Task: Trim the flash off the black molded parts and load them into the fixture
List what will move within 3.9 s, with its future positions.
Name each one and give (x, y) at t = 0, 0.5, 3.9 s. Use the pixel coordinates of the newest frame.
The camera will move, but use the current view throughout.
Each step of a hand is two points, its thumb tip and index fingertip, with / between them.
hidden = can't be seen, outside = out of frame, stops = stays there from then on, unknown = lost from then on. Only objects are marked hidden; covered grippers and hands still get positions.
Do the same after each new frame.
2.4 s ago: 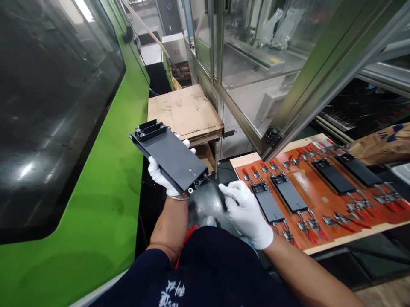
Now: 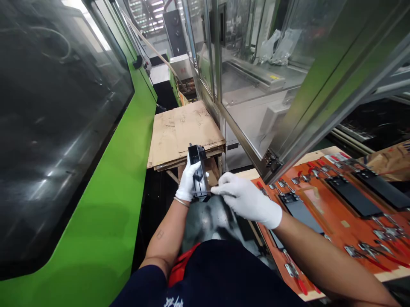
thin metal trimming knife: (211, 192) (213, 192) (194, 229)
right hand: (221, 192)/(210, 196) (222, 191)/(213, 194) (206, 222)/(200, 230)

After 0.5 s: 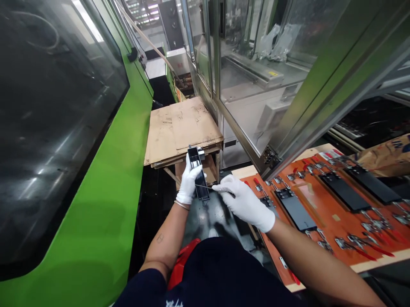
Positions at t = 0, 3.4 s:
thin metal trimming knife: (213, 188) (194, 224)
right hand: (221, 187)/(212, 190) (205, 218)/(199, 226)

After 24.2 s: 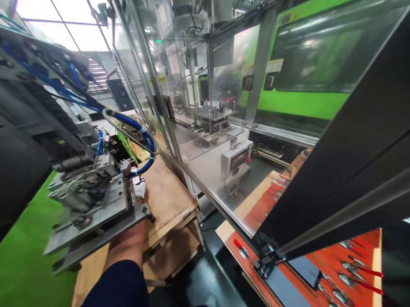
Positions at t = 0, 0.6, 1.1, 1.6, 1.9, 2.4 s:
black molded plastic part: hidden (211, 229) outside hidden hidden hidden

